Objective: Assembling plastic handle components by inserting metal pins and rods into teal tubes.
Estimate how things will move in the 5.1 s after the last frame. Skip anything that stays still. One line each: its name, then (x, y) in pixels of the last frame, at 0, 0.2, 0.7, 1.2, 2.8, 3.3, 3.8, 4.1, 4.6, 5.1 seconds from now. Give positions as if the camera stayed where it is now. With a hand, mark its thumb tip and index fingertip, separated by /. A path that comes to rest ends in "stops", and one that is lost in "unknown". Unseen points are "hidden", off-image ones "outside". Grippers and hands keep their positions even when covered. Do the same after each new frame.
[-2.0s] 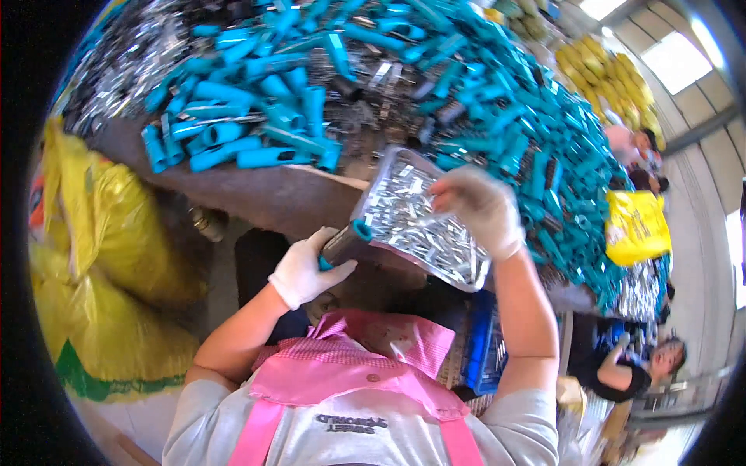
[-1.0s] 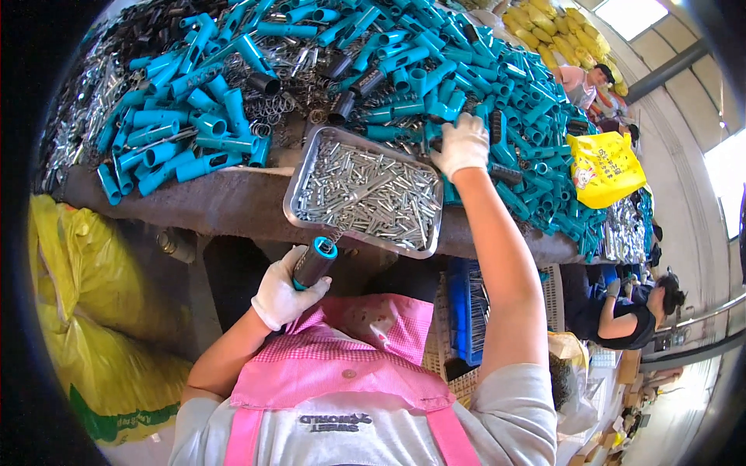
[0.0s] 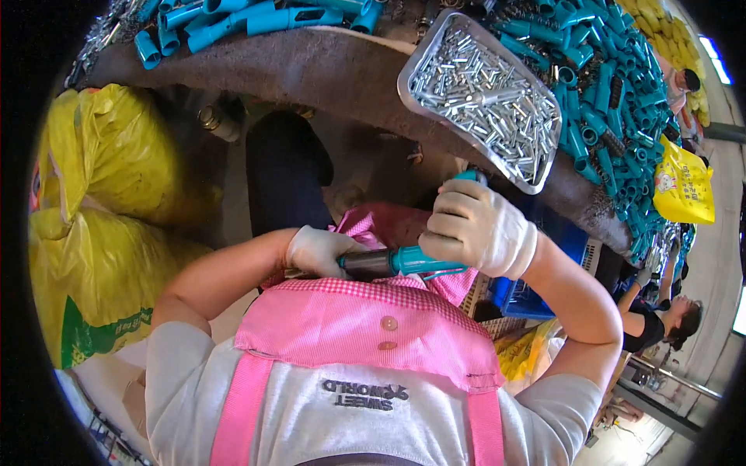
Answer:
teal barrel with black grip and metal tip: (364, 263) (365, 265) (350, 252) (367, 270) (356, 191) (346, 169) (374, 128) (394, 63) (364, 73) (388, 111)
teal pistol-grip handle: (434, 254) (432, 256) (427, 256) (451, 249) (488, 206) (501, 172) (470, 220) (492, 170) (386, 198) (377, 213)
left hand: (349, 293)/(374, 277) (350, 285)/(370, 268) (341, 274)/(357, 250) (345, 292)/(356, 290) (364, 228)/(371, 196) (362, 209)/(370, 173) (368, 102)/(408, 107) (392, 30)/outside (356, 5)/(392, 6) (400, 58)/(418, 55)
right hand: (445, 252)/(432, 240) (448, 257)/(434, 244) (436, 266)/(426, 241) (447, 260)/(427, 267) (564, 247)/(517, 187) (557, 254)/(543, 174) (472, 180)/(448, 187) (432, 187)/(473, 136) (569, 85)/(583, 67) (578, 43)/(603, 26)

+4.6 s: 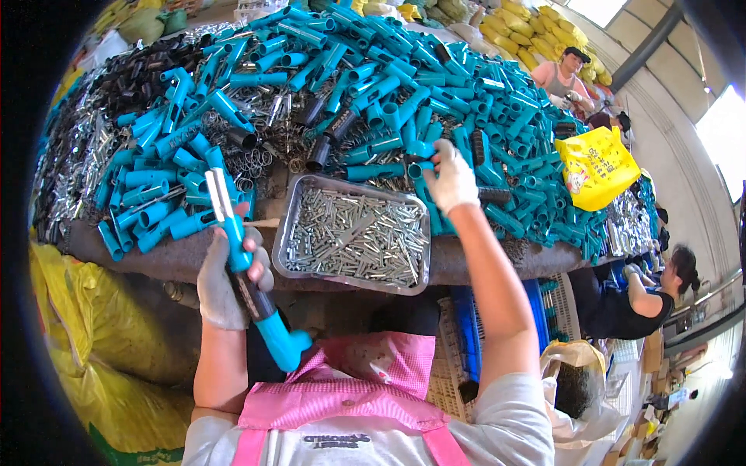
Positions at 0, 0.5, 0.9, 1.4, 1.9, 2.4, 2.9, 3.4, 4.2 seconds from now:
teal barrel with black grip and metal tip: (241, 268) (266, 287) (264, 288) (266, 287) (267, 291) (264, 290) (280, 308) (301, 315) (297, 326)
teal pistol-grip handle: (283, 345) (280, 356) (276, 351) (274, 345) (272, 343) (270, 340) (269, 357) (241, 331) (218, 334)
threaded metal connector: hidden hidden hidden hidden hidden hidden hidden (350, 273) (364, 296)
teal pistol-grip handle with black back: hidden (418, 116) (342, 78) (306, 109) stops
left hand: (217, 228)/(244, 208) (255, 251)/(276, 234) (252, 248)/(273, 240) (251, 247)/(277, 244) (255, 252)/(278, 247) (252, 254)/(277, 249) (273, 281)/(297, 275) (317, 323)/(324, 301) (315, 332)/(312, 306)
right hand: (423, 176)/(429, 151) (416, 132)/(432, 97) (429, 127)/(428, 118) (460, 93)/(463, 82) (467, 125)/(465, 120) (465, 160)/(466, 148) (459, 159)/(461, 151) (366, 270)/(344, 252) (362, 313)/(345, 289)

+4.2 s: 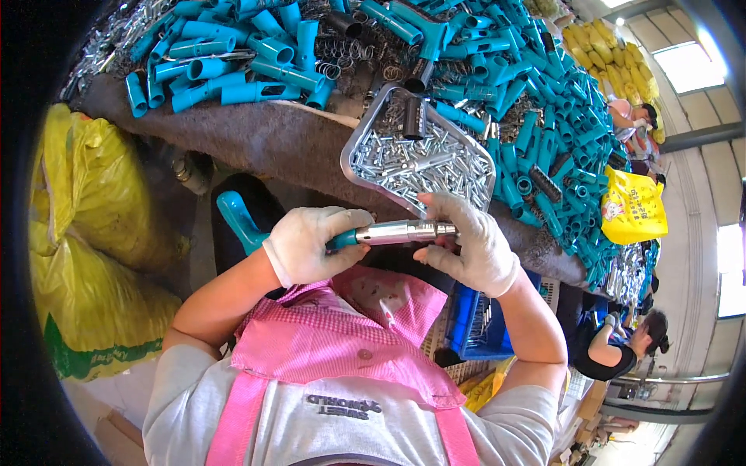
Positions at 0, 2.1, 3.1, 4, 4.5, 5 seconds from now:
teal barrel with black grip and metal tip: (342, 240) (320, 244) (266, 214) (332, 309) (330, 312) (317, 276)
teal pistol-grip handle: (241, 224) (205, 211) (316, 303) (344, 327) (339, 329) hidden
threaded metal connector: (438, 231) (389, 250) (202, 98) hidden hidden hidden
left hand: (361, 252)/(368, 223) (330, 258)/(335, 233) (206, 131)/(215, 91) (323, 309)/(324, 297) (317, 310)/(318, 298) (309, 274)/(313, 280)
right hand: (426, 248)/(422, 216) (393, 246)/(382, 223) (318, 309)/(327, 253) (329, 332)/(336, 306) (326, 323)/(330, 300) (317, 284)/(329, 274)

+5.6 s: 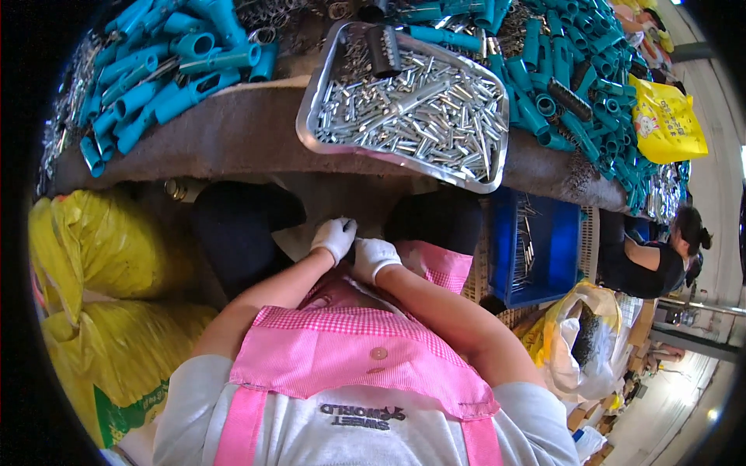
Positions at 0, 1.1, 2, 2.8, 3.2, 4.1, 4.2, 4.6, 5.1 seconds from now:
left hand: (356, 222)/(351, 225) (347, 223)/(346, 222) (347, 220)/(349, 224) (338, 217)/(341, 218) (331, 222)/(335, 219) (340, 223)/(342, 226) (345, 220)/(343, 222) (346, 223)/(347, 229) (335, 222)/(337, 228)

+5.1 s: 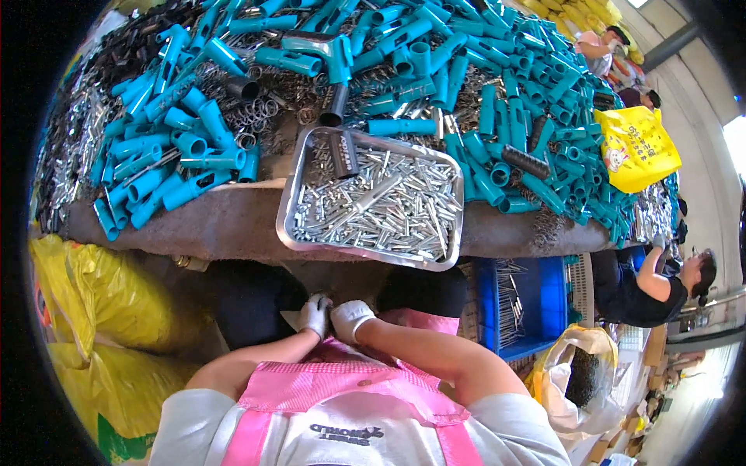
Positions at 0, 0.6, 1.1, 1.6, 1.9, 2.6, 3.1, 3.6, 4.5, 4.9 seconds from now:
teal barrel with black grip and metal tip: hidden hidden hidden hidden hidden hidden (370, 331) outside hidden hidden
teal pistol-grip handle: hidden hidden hidden hidden hidden hidden (396, 340) outside hidden hidden
left hand: (325, 298)/(328, 302) (326, 295)/(327, 298) (314, 285)/(322, 291) (330, 296)/(330, 295) (325, 293)/(324, 296) (323, 297)/(323, 298) (298, 297)/(300, 290) (306, 287)/(312, 292) (319, 297)/(320, 292) (360, 311)/(363, 303)
right hand: (337, 326)/(341, 324) (334, 323)/(337, 320) (333, 319)/(334, 314) (323, 335)/(325, 323) (324, 336)/(327, 325) (332, 328)/(334, 323) (405, 368)/(404, 346) outside (365, 409)/(367, 402) (431, 415)/(429, 407)

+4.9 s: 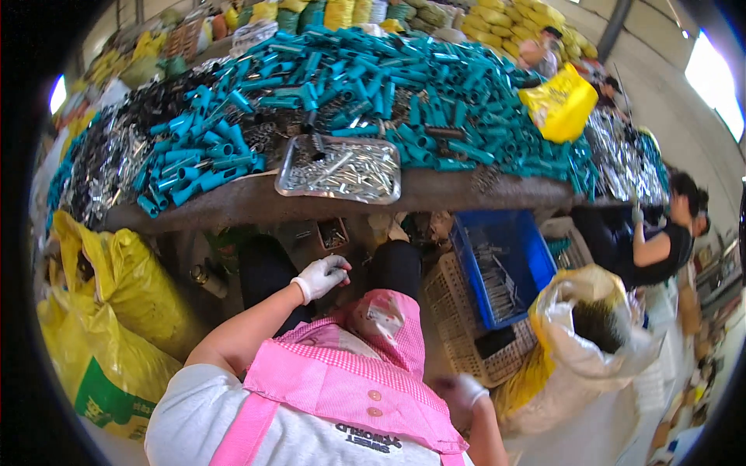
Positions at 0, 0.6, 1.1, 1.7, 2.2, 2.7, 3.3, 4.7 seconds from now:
long metal valve rod: hidden hidden (363, 169) (387, 163) (354, 202) (313, 213) (306, 215) (332, 219)
slotted shiny metal sleeve: hidden hidden hidden (334, 124) (307, 201) (283, 195) (290, 178) (339, 191)
left hand: (342, 273)/(345, 270) (318, 141)/(321, 136) (380, 135)/(382, 138) (331, 122)/(334, 120) (297, 202)/(305, 200) (264, 190)/(274, 187) (288, 185)/(304, 182) (325, 203)/(333, 194)
right hand: (436, 394)/(434, 388) (333, 183)/(327, 177) (357, 172)/(355, 161) (400, 154)/(404, 146) (369, 184)/(372, 178) (335, 203)/(328, 210) (323, 213)/(318, 228) (346, 178)/(348, 176)

